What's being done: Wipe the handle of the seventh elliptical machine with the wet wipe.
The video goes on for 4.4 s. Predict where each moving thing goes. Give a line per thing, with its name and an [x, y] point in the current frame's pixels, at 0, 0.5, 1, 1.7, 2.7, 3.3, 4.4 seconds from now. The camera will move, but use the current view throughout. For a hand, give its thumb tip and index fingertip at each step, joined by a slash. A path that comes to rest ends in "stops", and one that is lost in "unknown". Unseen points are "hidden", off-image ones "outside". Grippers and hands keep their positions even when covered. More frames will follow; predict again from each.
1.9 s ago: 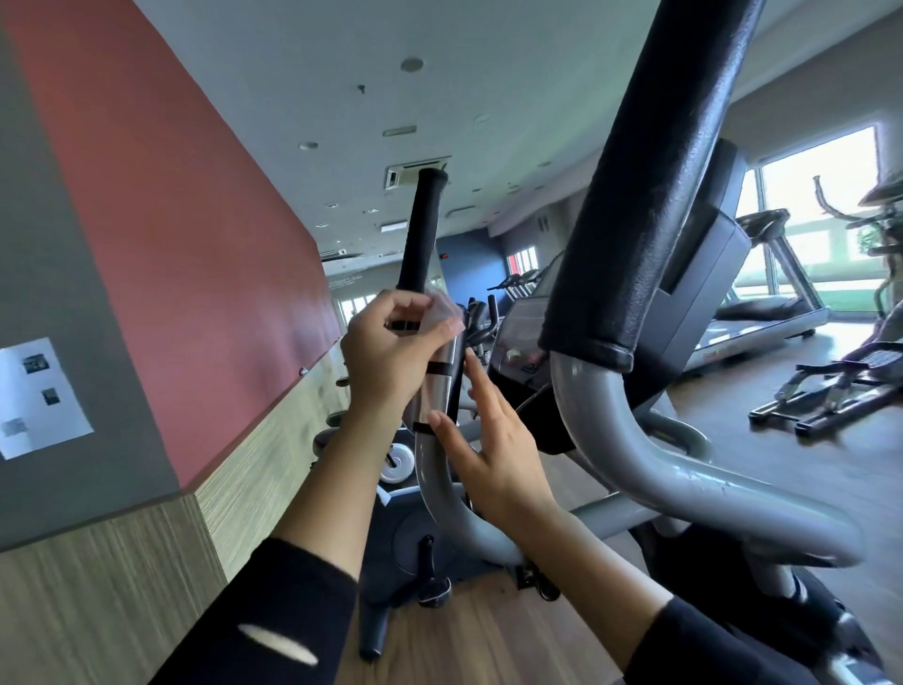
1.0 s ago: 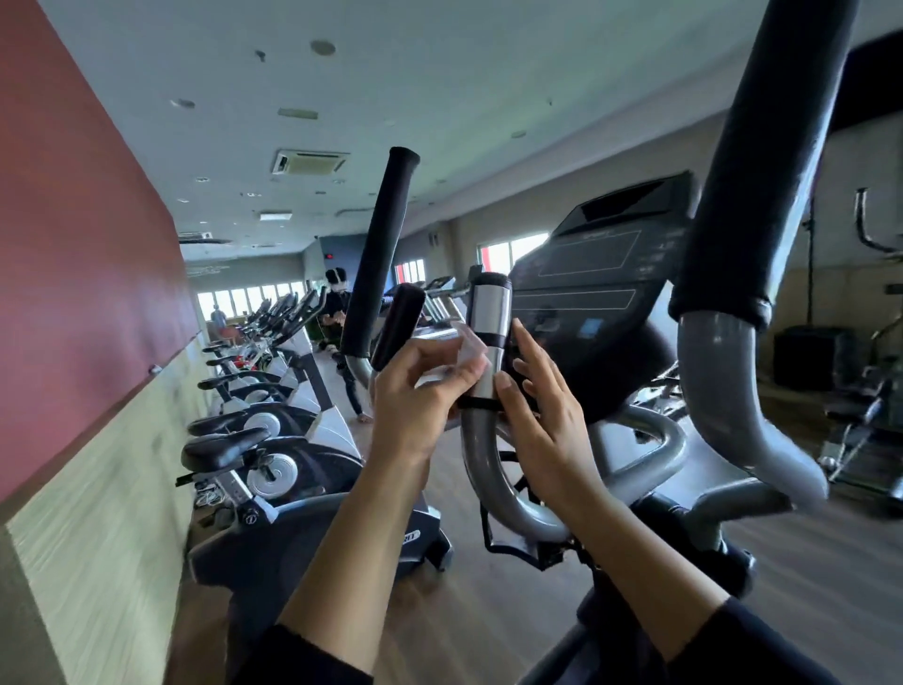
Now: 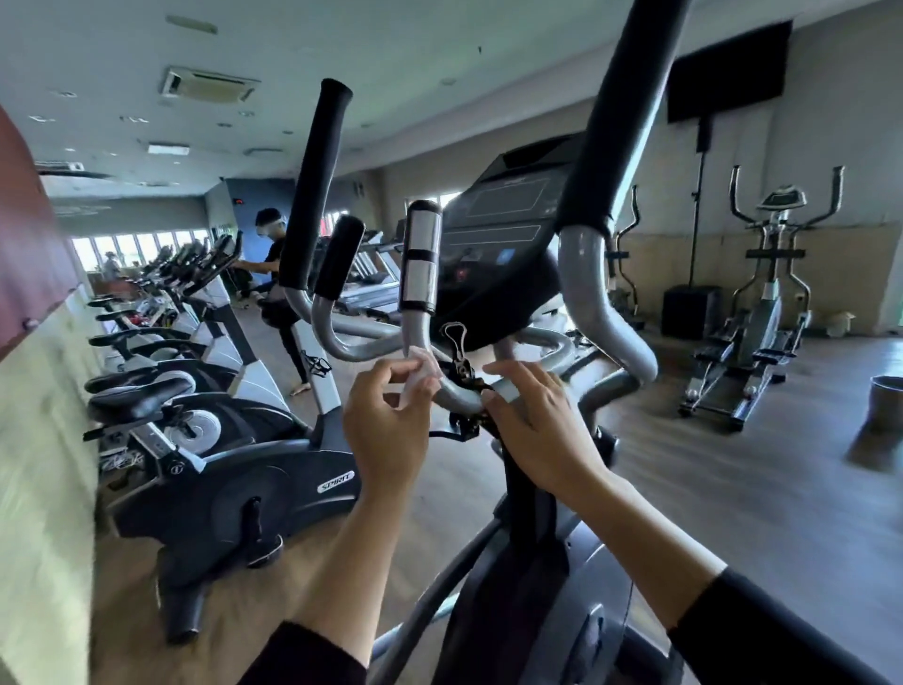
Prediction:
white wet wipe: [420, 371] [739, 597] outside [842, 439] [576, 350] [455, 353] [307, 414]
left hand: [433, 375]/[422, 370] [753, 624]/[747, 606] outside [844, 448]/[844, 438] [578, 353]/[578, 349] [457, 357]/[455, 349] [308, 415]/[307, 414]
right hand: [488, 389]/[484, 368] [826, 659]/[805, 625] outside [884, 445]/[882, 448] [591, 349]/[589, 354] [463, 350]/[460, 356] [301, 412]/[293, 426]

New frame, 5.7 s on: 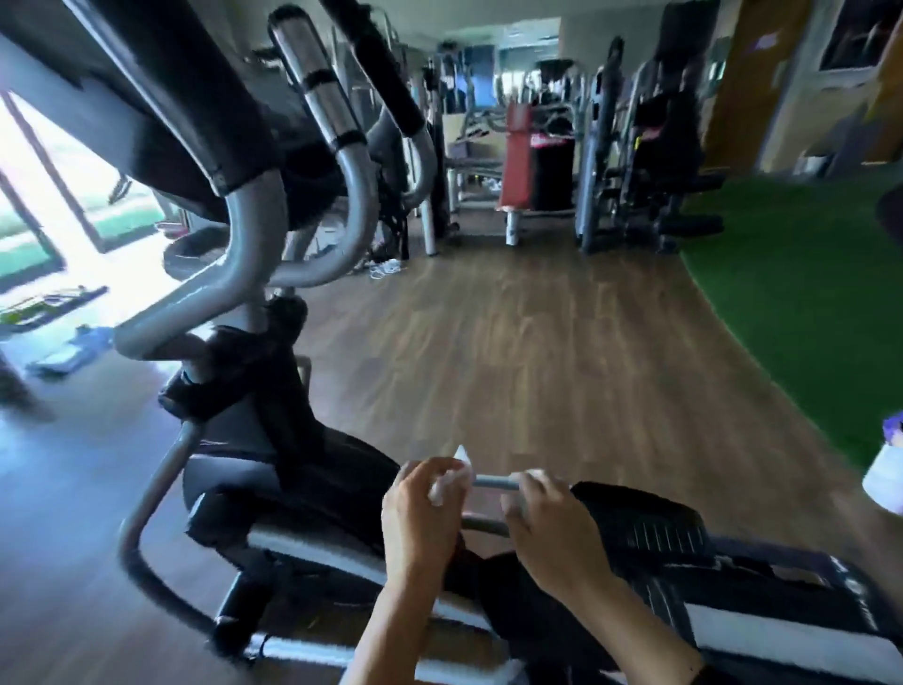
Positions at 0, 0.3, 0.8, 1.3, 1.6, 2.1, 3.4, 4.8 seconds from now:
white wet wipe: [454, 476] [420, 365] [357, 199] [323, 108] [319, 107] [318, 91] [284, 14] [322, 53]
left hand: [464, 474]/[469, 470] [429, 370]/[432, 359] [361, 214]/[361, 194] [324, 112]/[321, 98] [327, 110]/[319, 100] [330, 84]/[317, 85] [300, 10]/[281, 10] [338, 58]/[323, 34]
right hand: [509, 490]/[505, 487] [475, 371]/[470, 365] [397, 155]/[382, 137] [350, 112]/[337, 75] [355, 115]/[340, 71] [360, 125]/[343, 80] [344, 87]/[324, 40] [357, 119]/[333, 78]

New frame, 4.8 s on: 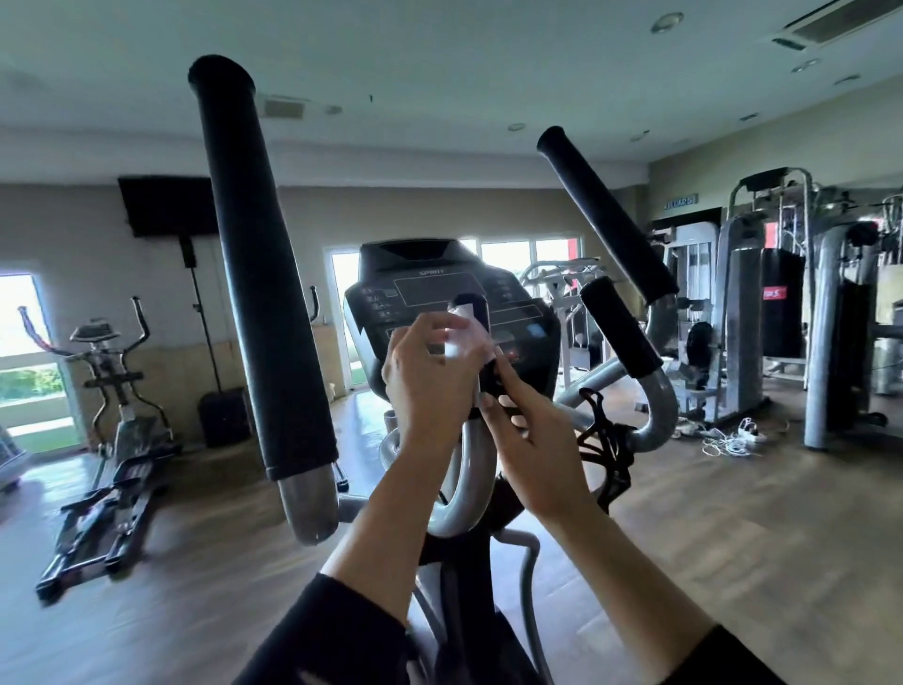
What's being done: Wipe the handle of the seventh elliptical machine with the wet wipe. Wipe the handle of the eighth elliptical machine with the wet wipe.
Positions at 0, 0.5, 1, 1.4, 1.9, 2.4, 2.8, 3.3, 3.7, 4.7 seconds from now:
white wet wipe: [467, 336] [469, 370] [461, 332] [458, 339] [466, 387] [428, 586] outside outside outside outside
left hand: [490, 336]/[467, 322] [491, 376]/[467, 359] [479, 336]/[458, 322] [476, 343]/[457, 334] [482, 392]/[471, 378] [451, 572]/[450, 564] outside outside outside [2, 538]/[0, 529]
right hand: [484, 396]/[489, 348] [493, 411]/[495, 360] [496, 393]/[495, 343] [492, 392]/[496, 339] [493, 430]/[498, 375] [492, 615]/[491, 572] outside outside outside [29, 521]/[32, 524]

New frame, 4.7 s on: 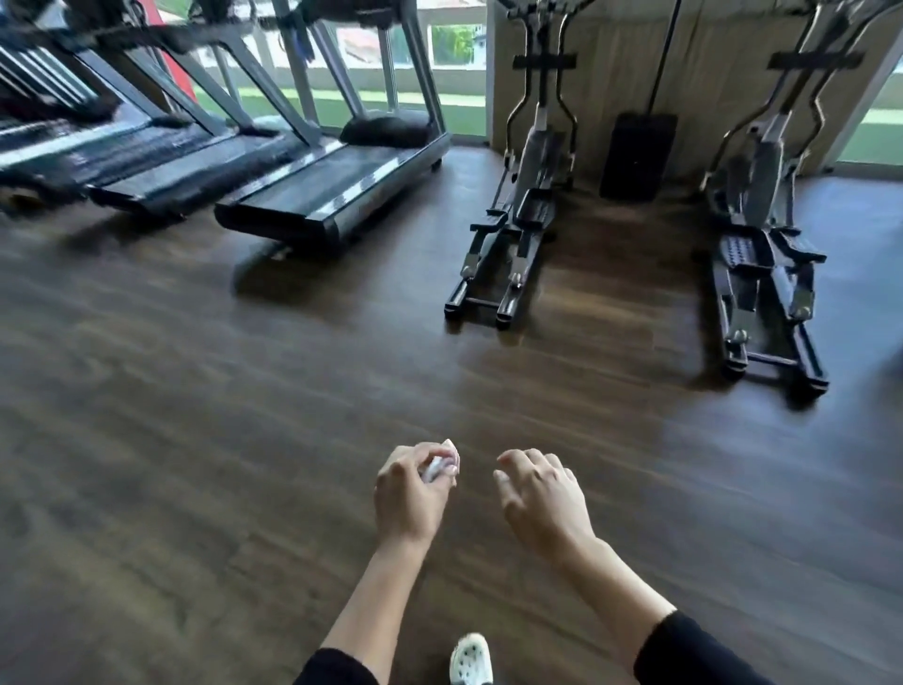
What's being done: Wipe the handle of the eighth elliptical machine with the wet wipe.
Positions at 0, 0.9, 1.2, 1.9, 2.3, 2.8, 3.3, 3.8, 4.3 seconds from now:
white wet wipe: [440, 462] [400, 185] [379, 162] [384, 109] [404, 88] [433, 82] [472, 66] [495, 22] [508, 7]
left hand: [451, 473]/[452, 457] [406, 187]/[405, 180] [384, 164]/[383, 157] [388, 113]/[388, 104] [409, 90]/[407, 85] [436, 84]/[436, 81] [475, 70]/[475, 63] [497, 23]/[498, 20] [511, 7]/[511, 5]
right hand: [497, 469]/[498, 461] [422, 185]/[423, 189] [402, 164]/[403, 167] [405, 116]/[407, 119] [420, 95]/[422, 98] [443, 83]/[447, 86] [482, 68]/[486, 70] [507, 26]/[512, 25] [521, 6]/[527, 5]

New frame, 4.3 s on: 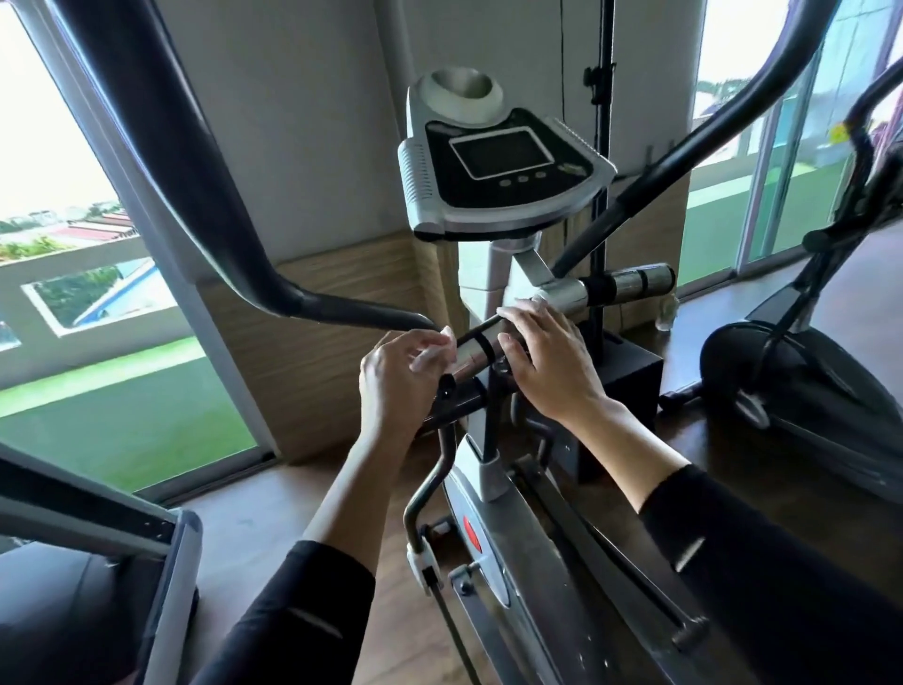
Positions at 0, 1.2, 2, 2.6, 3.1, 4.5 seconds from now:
white wet wipe: [435, 353] [460, 345] [492, 325] [449, 354] [464, 354] [491, 337]
left hand: [454, 349]/[453, 340] [470, 351]/[470, 336] [511, 316]/[504, 307] [466, 357]/[464, 338] [478, 368]/[469, 345] [506, 348]/[492, 331]
right hand: [505, 333]/[504, 311] [526, 325]/[508, 299] [527, 323]/[514, 294] stops

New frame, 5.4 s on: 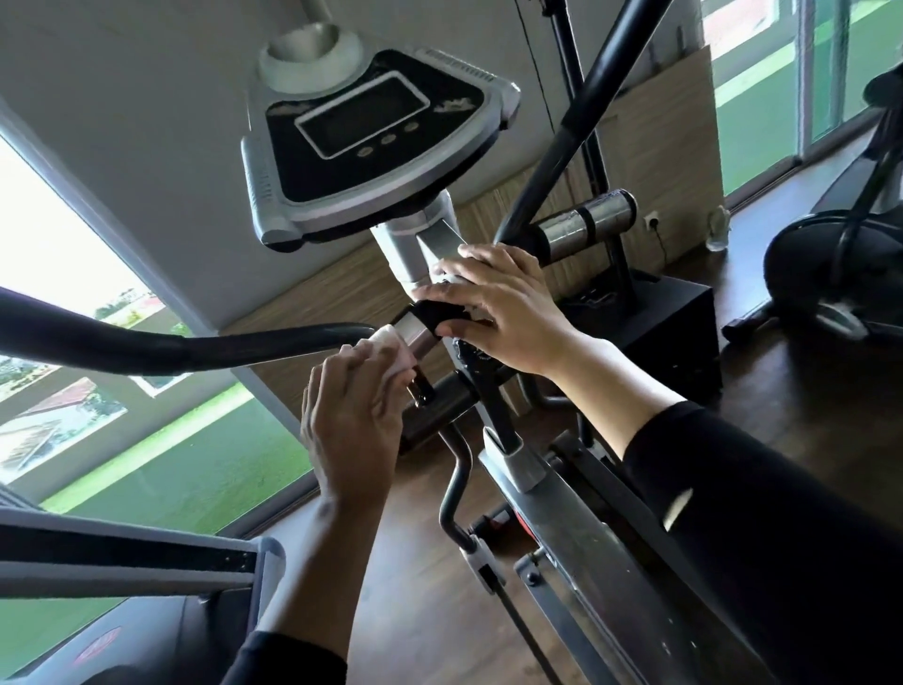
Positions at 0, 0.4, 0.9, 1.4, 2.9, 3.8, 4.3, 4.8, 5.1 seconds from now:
white wet wipe: [394, 352] [390, 357] [397, 358] [412, 338] [369, 347] [352, 387] [461, 556] outside hidden
left hand: [400, 372]/[382, 348] [398, 375]/[380, 346] [411, 365]/[388, 351] [428, 349]/[402, 340] [381, 339]/[378, 323] [371, 407]/[353, 376] [472, 571]/[476, 554] outside unknown
right hand: [435, 321]/[417, 281] [438, 328]/[419, 284] [439, 329]/[422, 284] [438, 333]/[422, 286] [431, 320]/[423, 283] [419, 356]/[426, 317] [522, 601]/[545, 552] outside unknown

